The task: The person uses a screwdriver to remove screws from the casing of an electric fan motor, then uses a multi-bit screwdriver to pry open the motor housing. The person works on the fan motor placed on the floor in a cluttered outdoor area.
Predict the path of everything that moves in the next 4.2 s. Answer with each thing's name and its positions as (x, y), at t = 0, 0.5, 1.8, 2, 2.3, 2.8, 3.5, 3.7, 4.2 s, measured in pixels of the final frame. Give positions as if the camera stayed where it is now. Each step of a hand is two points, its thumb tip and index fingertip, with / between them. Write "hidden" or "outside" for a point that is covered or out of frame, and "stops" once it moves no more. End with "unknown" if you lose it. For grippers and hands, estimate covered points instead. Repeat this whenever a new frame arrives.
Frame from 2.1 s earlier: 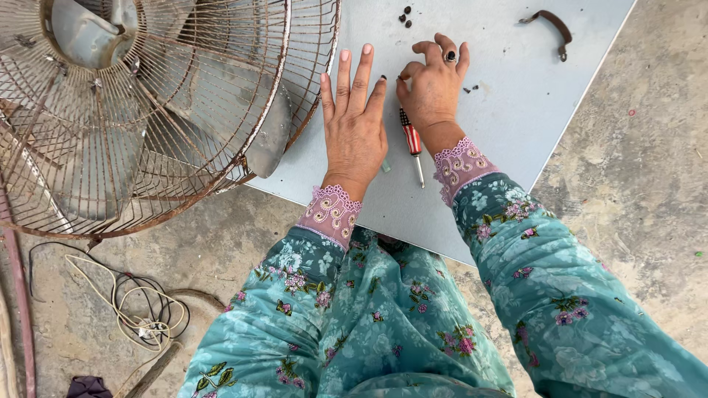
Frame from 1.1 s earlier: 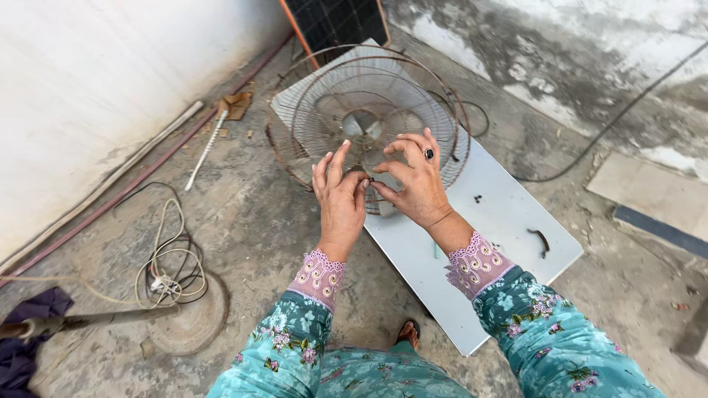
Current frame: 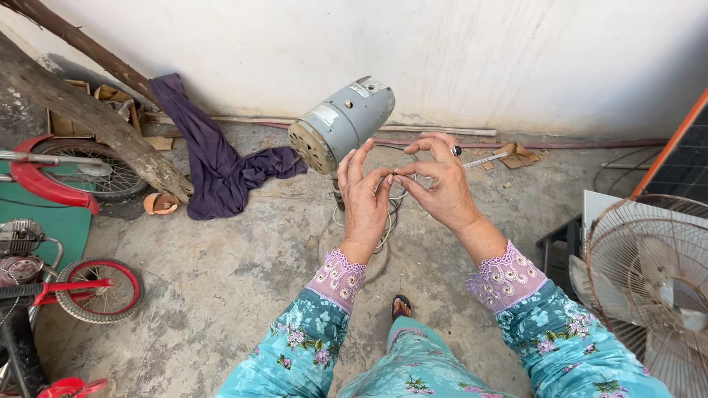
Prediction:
small dark screw: (393, 174) (357, 122) (342, 121) stops
left hand: (391, 179)/(392, 174) (356, 129)/(358, 124) (333, 126)/(340, 122) stops
right hand: (397, 182)/(399, 174) (362, 130)/(362, 120) (348, 125)/(345, 119) stops

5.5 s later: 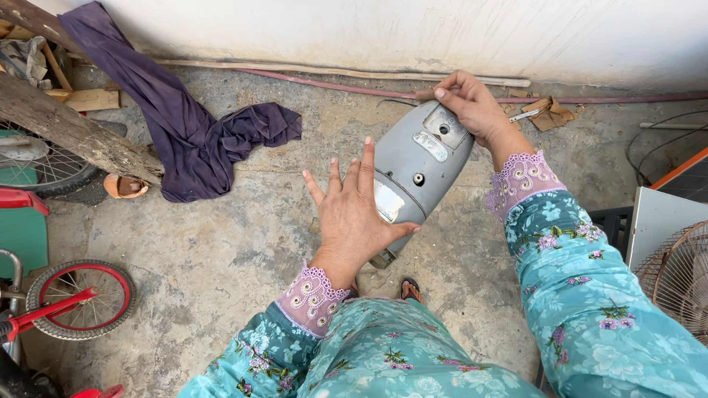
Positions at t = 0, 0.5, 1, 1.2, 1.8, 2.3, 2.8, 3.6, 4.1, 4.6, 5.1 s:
left hand: (417, 232)/(365, 137) (415, 226)/(365, 132) (417, 228)/(367, 133) (416, 231)/(368, 132) (422, 220)/(356, 129) (423, 221)/(354, 130) (423, 217)/(352, 129) (396, 189)/(345, 124) (390, 181)/(342, 122) (385, 173)/(346, 113) (387, 173)/(343, 111)
right hand: (438, 90)/(440, 92) (436, 94)/(440, 92) (434, 97)/(438, 98) (430, 98)/(434, 97) (396, 178)/(393, 167) (395, 181)/(393, 172) (397, 180)/(397, 171) (399, 177)/(397, 169) (399, 180)/(399, 166) (407, 170)/(398, 166) (405, 174)/(400, 169)

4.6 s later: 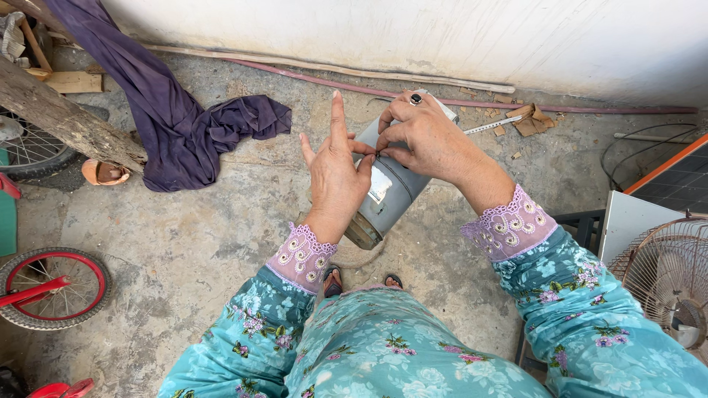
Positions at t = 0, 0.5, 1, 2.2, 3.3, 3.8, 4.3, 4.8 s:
small dark screw: (376, 154) (377, 154) (377, 153) (438, 176) outside outside outside outside
left hand: (370, 159)/(332, 96) (373, 158)/(329, 95) (368, 156)/(319, 95) (427, 181)/(402, 99) outside outside outside outside
right hand: (391, 156)/(383, 151) (389, 159)/(385, 154) (388, 156)/(383, 151) (432, 189)/(440, 173) outside outside outside outside

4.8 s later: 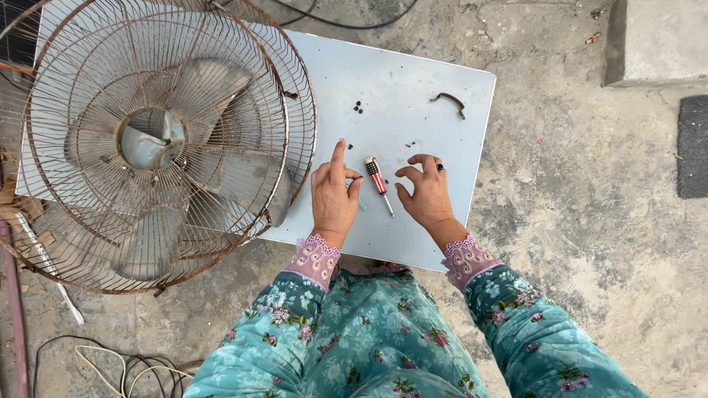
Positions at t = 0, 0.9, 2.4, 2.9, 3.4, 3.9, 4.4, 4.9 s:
screwdriver with stars-and-stripes handle: (378, 181) (378, 181) (378, 181) (400, 132) (411, 133) (424, 136) (438, 149) (445, 141)
left hand: (361, 181)/(339, 140) (356, 160)/(341, 121) (368, 178)/(345, 141) (363, 170)/(345, 137) (362, 171)/(346, 140) (363, 173)/(347, 143) (355, 177)/(341, 147) (357, 177)/(342, 148)
right hand: (399, 188)/(398, 177) (365, 146)/(367, 131) (370, 176)/(371, 172) (386, 166)/(388, 156) (406, 154)/(413, 153) (414, 150)/(424, 154) (422, 168)/(436, 173) (423, 162)/(430, 159)

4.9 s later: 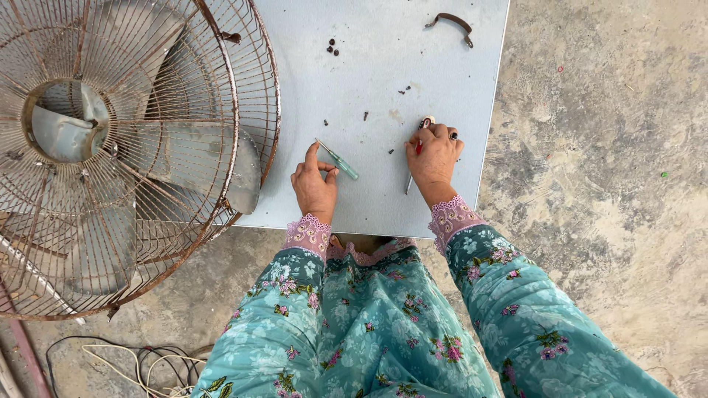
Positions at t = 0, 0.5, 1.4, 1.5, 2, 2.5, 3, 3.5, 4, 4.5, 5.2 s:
small dark screw: (391, 151) (396, 145) (341, 172) (340, 175) (308, 198) (165, 294) outside outside outside outside outside
small green screwdriver: (340, 161) (340, 161) (369, 144) (374, 156) (352, 204) outside outside outside outside outside outside
left hand: (335, 173)/(315, 143) (337, 175)/(318, 145) (343, 177)/(319, 143) (342, 181)/(319, 147) (309, 201)/(268, 173) (173, 295)/(74, 312) outside outside outside outside outside
right hand: (408, 148)/(415, 145) (401, 153)/(398, 148) (373, 150)/(380, 144) (373, 156)/(380, 151) (338, 192)/(337, 183) (191, 272)/(167, 249) outside outside outside unknown

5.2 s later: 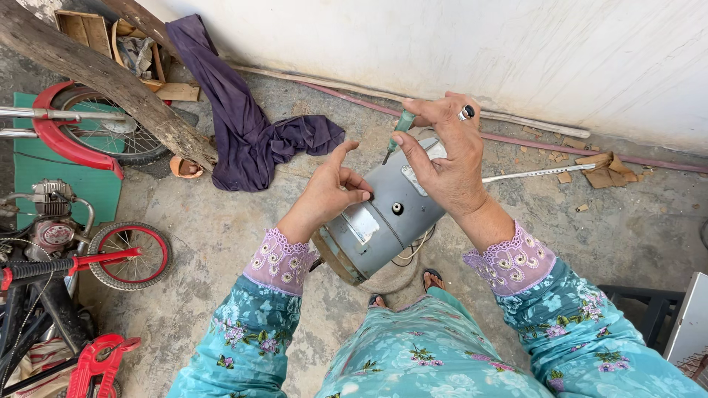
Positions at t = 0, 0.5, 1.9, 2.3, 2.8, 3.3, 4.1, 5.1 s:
small dark screw: (371, 196) (373, 191) (375, 186) (375, 186) (374, 183) (377, 185) (380, 186) (375, 181)
small green screwdriver: (399, 130) (389, 130) (376, 153) (374, 155) (373, 157) (371, 158) (375, 155) (388, 145)
left hand: (365, 198)/(357, 141) (368, 194)/(361, 136) (369, 189)/(333, 122) (370, 188)/(330, 121) (372, 188)/(327, 122) (373, 190)/(331, 124) (376, 189)/(333, 125) (374, 185)/(338, 116)
right hand: (395, 136)/(406, 105) (386, 137)/(394, 105) (372, 163)/(371, 133) (370, 166)/(368, 136) (368, 171)/(369, 143) (367, 174)/(366, 145) (369, 172)/(364, 141) (379, 158)/(381, 131)

